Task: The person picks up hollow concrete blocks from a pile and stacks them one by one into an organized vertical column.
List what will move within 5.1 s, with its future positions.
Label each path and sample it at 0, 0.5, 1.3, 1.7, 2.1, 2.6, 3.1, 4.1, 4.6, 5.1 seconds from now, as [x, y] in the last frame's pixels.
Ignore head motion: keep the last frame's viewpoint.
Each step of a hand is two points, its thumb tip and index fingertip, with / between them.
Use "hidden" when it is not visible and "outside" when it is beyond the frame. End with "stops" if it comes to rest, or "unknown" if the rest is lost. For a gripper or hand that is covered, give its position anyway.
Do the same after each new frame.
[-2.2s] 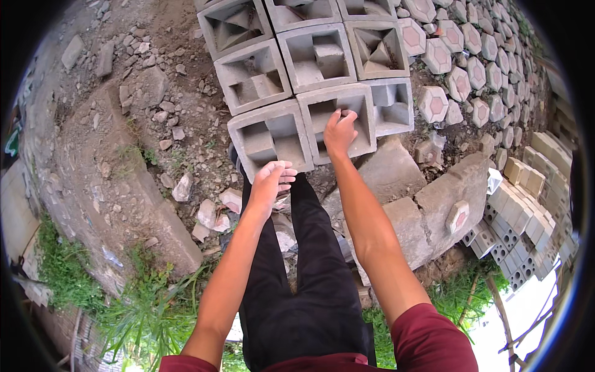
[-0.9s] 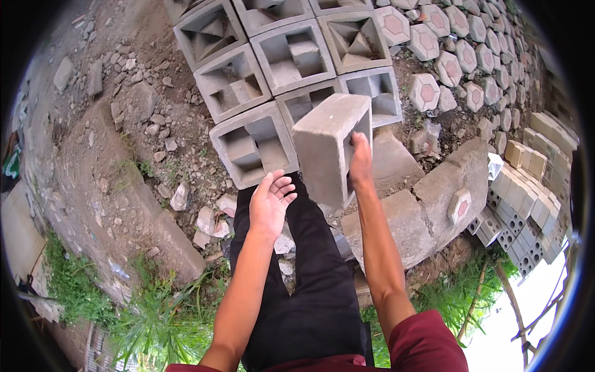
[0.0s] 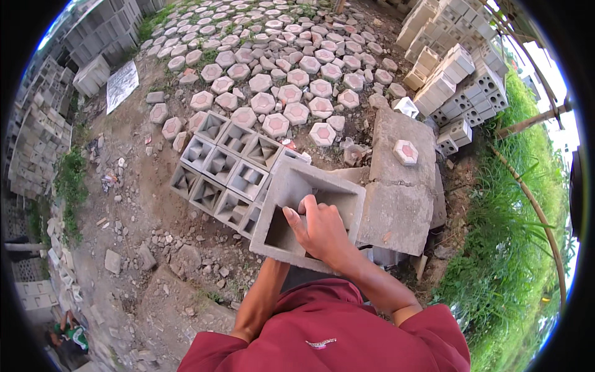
square gray hollow concrete block: [309, 214] [338, 197] [410, 125] [410, 94] [381, 47] [352, 11] outside outside outside outside
left hand: [277, 206]/[294, 196] [295, 179]/[320, 171] [376, 100]/[384, 111] [379, 65]/[382, 79] [352, 27]/[358, 38] outside/[330, 4] outside outside outside outside
right hand: [289, 212]/[307, 210] [399, 207]/[365, 199] [443, 126]/[422, 122] [441, 86]/[423, 89] [407, 42]/[391, 45] [375, 6]/[363, 10] outside outside outside outside

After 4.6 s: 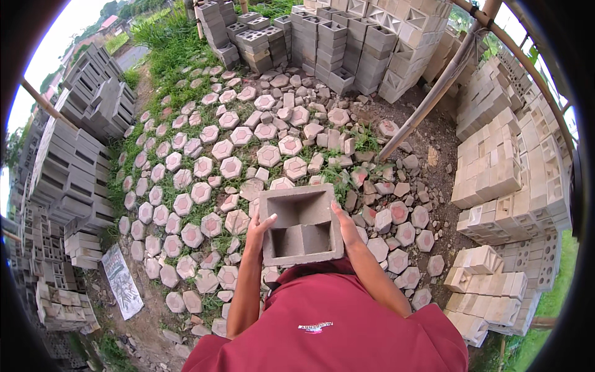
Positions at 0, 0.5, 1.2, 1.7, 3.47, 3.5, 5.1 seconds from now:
square gray hollow concrete block: [301, 224] [313, 139] [309, 61] [312, 53] [345, 67] [344, 67] [324, 43]
left hand: [271, 218]/[264, 204] [292, 133]/[288, 127] [299, 56]/[299, 52] [305, 60]/[303, 60] [338, 74]/[337, 77] [338, 74]/[337, 77] [299, 60]/[299, 63]
right hand: [335, 207]/[324, 206] [338, 150]/[334, 148] [322, 76]/[322, 81] [328, 70]/[330, 76] [349, 80]/[351, 83] [349, 79]/[351, 83] [321, 53]/[320, 55]

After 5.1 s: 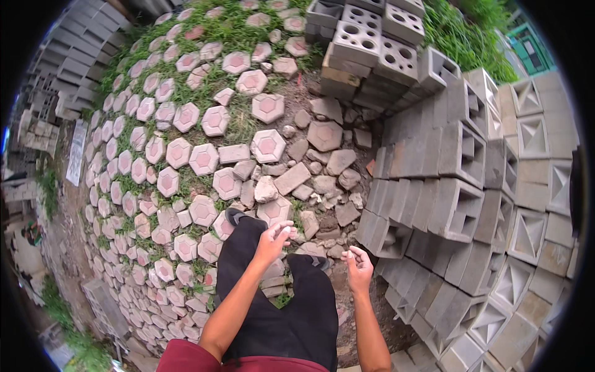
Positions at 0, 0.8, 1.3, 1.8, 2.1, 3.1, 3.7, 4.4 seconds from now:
left hand: [289, 229]/[292, 225] [96, 230]/[102, 225] [67, 231]/[72, 228] [69, 252]/[73, 250] [73, 286]/[76, 284] [80, 332]/[81, 330] [101, 361]/[102, 358] [110, 370]/[110, 369]
right hand: [349, 254]/[349, 248] [101, 172]/[105, 171] [76, 149]/[79, 147] [64, 221]/[68, 219] [64, 253]/[66, 251] [71, 314]/[73, 312] [88, 344]/[89, 342] [98, 357]/[99, 355]

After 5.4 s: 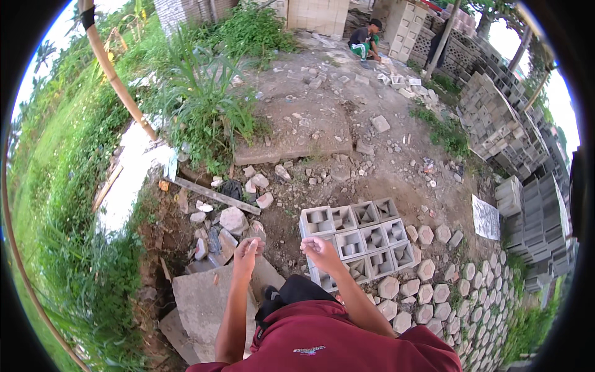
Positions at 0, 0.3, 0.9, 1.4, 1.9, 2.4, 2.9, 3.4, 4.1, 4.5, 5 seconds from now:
square gray hollow concrete block: [317, 221] [317, 221] [317, 221] [317, 221] [317, 221] [316, 223] [314, 225] [312, 201] [310, 202] [313, 262] [310, 341]
left hand: [255, 242]/[260, 240] [259, 206]/[264, 207] [307, 148]/[310, 152] [343, 157]/[343, 162] [324, 194]/[321, 197] [322, 205]/[317, 214] [319, 202]/[312, 212] [327, 196]/[320, 207] [338, 196]/[326, 211] [348, 247]/[336, 264] [359, 318]/[344, 337]
right hand: [304, 247]/[304, 243] [306, 223]/[305, 223] [322, 166]/[323, 167] [344, 202]/[342, 205] [315, 215]/[313, 222] [318, 220]/[320, 230] [320, 217]/[318, 228] [322, 202]/[317, 206] [324, 193]/[316, 202] [278, 269]/[271, 286] outside

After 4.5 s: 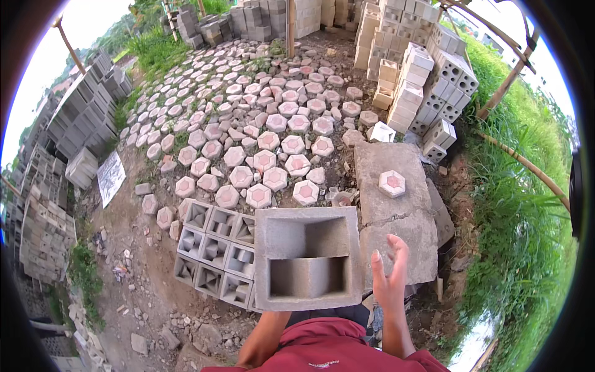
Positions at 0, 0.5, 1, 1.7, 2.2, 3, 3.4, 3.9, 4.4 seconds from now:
square gray hollow concrete block: [308, 258] [354, 162] [304, 124] [234, 76] [223, 40] [213, 26] [216, 21] [220, 15] [227, 13]
left hand: [259, 256]/[282, 243] [291, 166]/[314, 155] [270, 119]/[289, 126] [209, 75]/[221, 77] [203, 43]/[212, 44] [202, 31]/[209, 32] [206, 20]/[212, 24] [211, 12]/[215, 16] [220, 12]/[223, 15]
right hand: [369, 258]/[381, 240] [403, 121]/[380, 134] [320, 91]/[321, 100] [250, 60]/[251, 68] [242, 28]/[237, 33] [220, 17]/[225, 21] [221, 20]/[223, 22] [226, 14]/[227, 17] [231, 12]/[234, 14]

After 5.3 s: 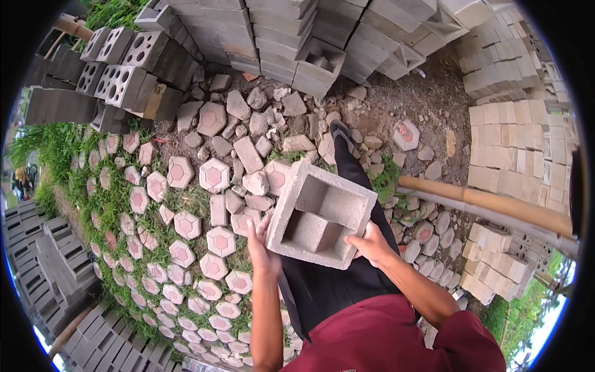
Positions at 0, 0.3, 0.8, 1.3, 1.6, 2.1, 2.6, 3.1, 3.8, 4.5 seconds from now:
square gray hollow concrete block: [322, 216] [329, 168] [330, 79] [324, 67] [323, 65] [327, 63] [327, 60] [327, 60] hidden hidden
left hand: [248, 222]/[265, 215] [287, 167]/[289, 164] [287, 80]/[302, 77] [286, 65]/[298, 62] [285, 65]/[294, 58] [292, 74]/[301, 78] [273, 129]/[272, 126] [232, 322]/[229, 315] outside outside
right hand: [347, 238]/[347, 223] [350, 172]/[351, 162] [347, 78]/[350, 78] [339, 67]/[341, 65] [340, 65]/[341, 64] [345, 64]/[345, 68] [312, 84]/[308, 73] [223, 288]/[211, 277] outside outside

